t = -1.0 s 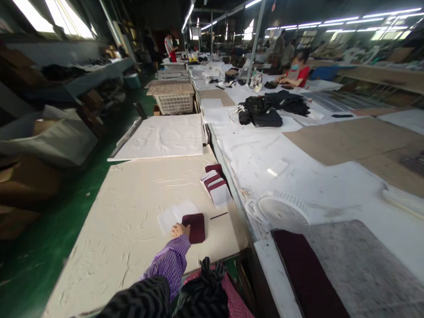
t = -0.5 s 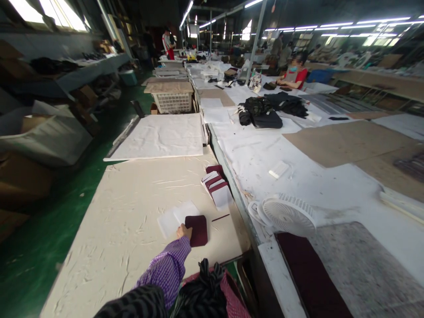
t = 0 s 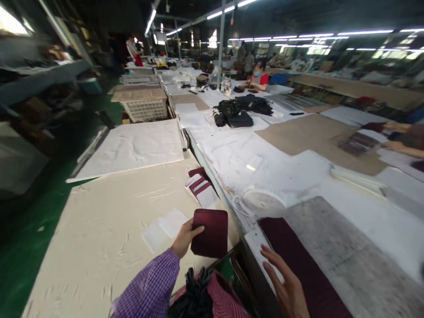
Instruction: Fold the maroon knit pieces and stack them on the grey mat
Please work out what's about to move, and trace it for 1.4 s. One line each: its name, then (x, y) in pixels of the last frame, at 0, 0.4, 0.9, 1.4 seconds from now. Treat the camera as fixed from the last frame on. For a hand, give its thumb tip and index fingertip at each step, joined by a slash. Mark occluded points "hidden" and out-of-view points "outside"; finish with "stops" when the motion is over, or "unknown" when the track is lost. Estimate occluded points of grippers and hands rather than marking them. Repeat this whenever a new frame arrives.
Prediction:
stack of maroon knit pieces: (210, 233) (229, 250) (227, 242) (219, 230)
left hand: (205, 227)/(206, 219) (225, 242)/(228, 228) (222, 237)/(225, 225) (211, 225)/(211, 219)
right hand: (260, 262)/(257, 249) (249, 246)/(248, 232) (244, 241)/(243, 226) (228, 234)/(228, 224)

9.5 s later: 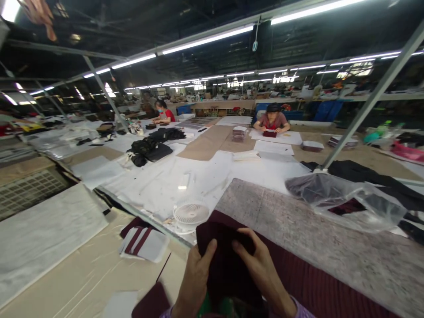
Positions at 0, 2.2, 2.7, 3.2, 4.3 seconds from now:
stack of maroon knit pieces: (227, 263) (239, 267) (238, 257) (230, 266) (204, 266)
right hand: (231, 241)/(232, 234) (240, 253)/(236, 251) (236, 250)/(233, 249) (236, 250)/(233, 243) (221, 249)/(220, 233)

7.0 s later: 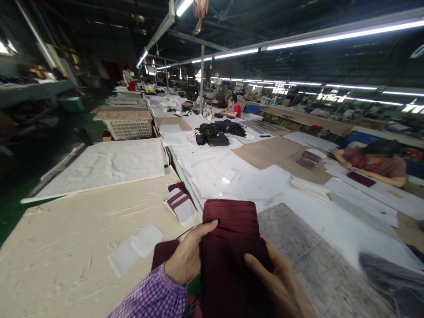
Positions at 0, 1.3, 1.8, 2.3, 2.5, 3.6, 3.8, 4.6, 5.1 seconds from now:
stack of maroon knit pieces: (233, 258) (229, 246) (232, 243) (233, 242) (231, 246) (228, 250) (226, 250) (226, 244) (225, 245)
left hand: (218, 222)/(228, 222) (212, 211)/(224, 210) (226, 236)/(230, 218) (228, 233)/(231, 219) (227, 232)/(231, 218) (226, 238)/(232, 224) (225, 239)/(231, 223) (224, 236)/(227, 219) (222, 234)/(225, 219)

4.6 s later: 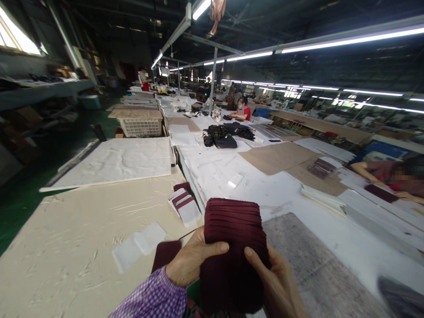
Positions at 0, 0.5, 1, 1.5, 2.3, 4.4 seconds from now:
stack of maroon knit pieces: (233, 255) (232, 256) (228, 258) (229, 256) (228, 256) (221, 254)
left hand: (232, 247)/(236, 229) (230, 245)/(233, 228) (226, 243)/(229, 228) (227, 240)/(229, 225) (204, 212)/(223, 213) (215, 243)/(220, 224)
right hand: (247, 248)/(242, 229) (243, 248)/(241, 230) (242, 252)/(241, 238) (249, 256)/(241, 231) (241, 246)/(237, 231) (244, 240)/(246, 224)

